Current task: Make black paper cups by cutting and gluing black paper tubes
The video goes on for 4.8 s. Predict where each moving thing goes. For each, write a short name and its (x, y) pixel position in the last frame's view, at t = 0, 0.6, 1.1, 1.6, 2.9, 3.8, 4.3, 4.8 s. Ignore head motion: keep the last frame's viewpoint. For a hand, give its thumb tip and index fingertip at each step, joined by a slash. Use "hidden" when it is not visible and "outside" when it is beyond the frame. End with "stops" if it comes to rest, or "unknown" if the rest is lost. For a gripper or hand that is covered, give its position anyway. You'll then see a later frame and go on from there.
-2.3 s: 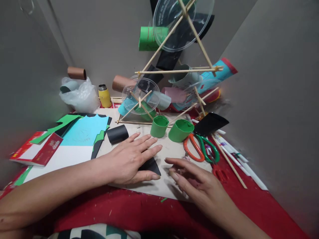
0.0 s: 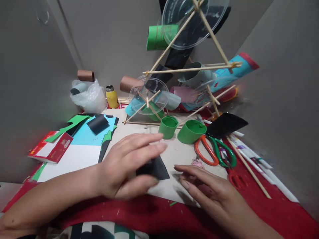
black paper tube with flat black base: (154, 169) (154, 169) (154, 169) (147, 160) (167, 171) (189, 153) (174, 156) (151, 144)
right hand: (183, 179)/(174, 169) (183, 179)/(173, 170) (184, 180)/(173, 170) (183, 183)/(172, 172) (183, 169)/(177, 150) (196, 160)/(192, 160) (186, 171)/(181, 169) (239, 167)/(232, 166)

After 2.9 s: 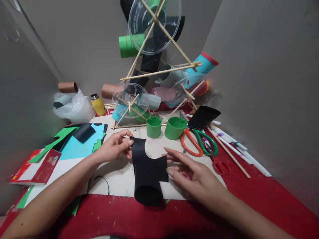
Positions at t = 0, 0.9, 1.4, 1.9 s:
black paper tube with flat black base: (148, 174) (166, 152) (151, 157) (133, 149)
left hand: (137, 141)/(132, 141) (144, 169)/(151, 158) (153, 169)/(150, 162) (133, 160)/(132, 151)
right hand: (170, 167)/(163, 150) (177, 157)/(176, 157) (169, 170)/(167, 167) (216, 157)/(212, 156)

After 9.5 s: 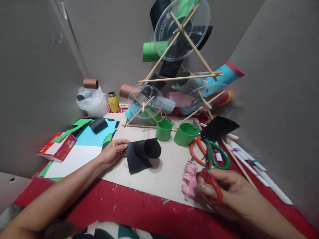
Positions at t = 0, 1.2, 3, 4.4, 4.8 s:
black paper tube with flat black base: (143, 153) (130, 154) (130, 154) (131, 160) (135, 165)
red-handled scissors: hidden (198, 201) hidden hidden (190, 189)
left hand: (131, 146)/(130, 144) (170, 189)/(168, 180) unknown

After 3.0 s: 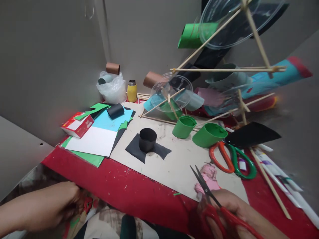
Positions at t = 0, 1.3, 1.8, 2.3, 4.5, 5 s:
black paper tube with flat black base: (147, 143) (147, 147) (153, 152) (159, 183) hidden hidden
red-handled scissors: hidden hidden (211, 184) (253, 171) (202, 184) (201, 182)

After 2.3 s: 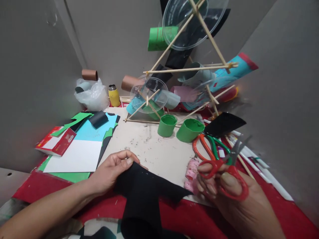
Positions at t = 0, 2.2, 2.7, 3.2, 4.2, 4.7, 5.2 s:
black paper tube with flat black base: (144, 199) hidden hidden (145, 175) (145, 186) (145, 182) (140, 162)
red-handled scissors: (227, 167) (187, 189) (186, 186) (185, 188) (183, 191) (182, 188) (194, 178)
right hand: (213, 171)/(200, 169) (178, 200)/(198, 206) (176, 196)/(199, 207) (176, 197)/(201, 208) (174, 205)/(198, 211) (173, 198)/(201, 209) (184, 183)/(203, 200)

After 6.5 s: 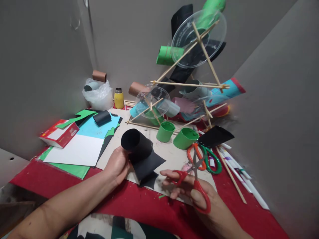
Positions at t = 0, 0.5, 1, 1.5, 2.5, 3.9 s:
black paper tube with flat black base: (140, 151) (153, 157) (159, 188) (159, 203) (145, 175) hidden
red-handled scissors: (193, 177) (195, 172) (205, 176) (197, 176) (205, 170) (173, 184)
left hand: (141, 148)/(140, 146) (143, 157)/(144, 152) (144, 153)/(146, 164) (154, 172)/(147, 179) (150, 160)/(147, 162) unknown
right hand: (190, 189)/(166, 176) (181, 177)/(170, 167) (190, 183)/(179, 179) (191, 185)/(175, 185) (195, 174)/(179, 169) (163, 188)/(172, 203)

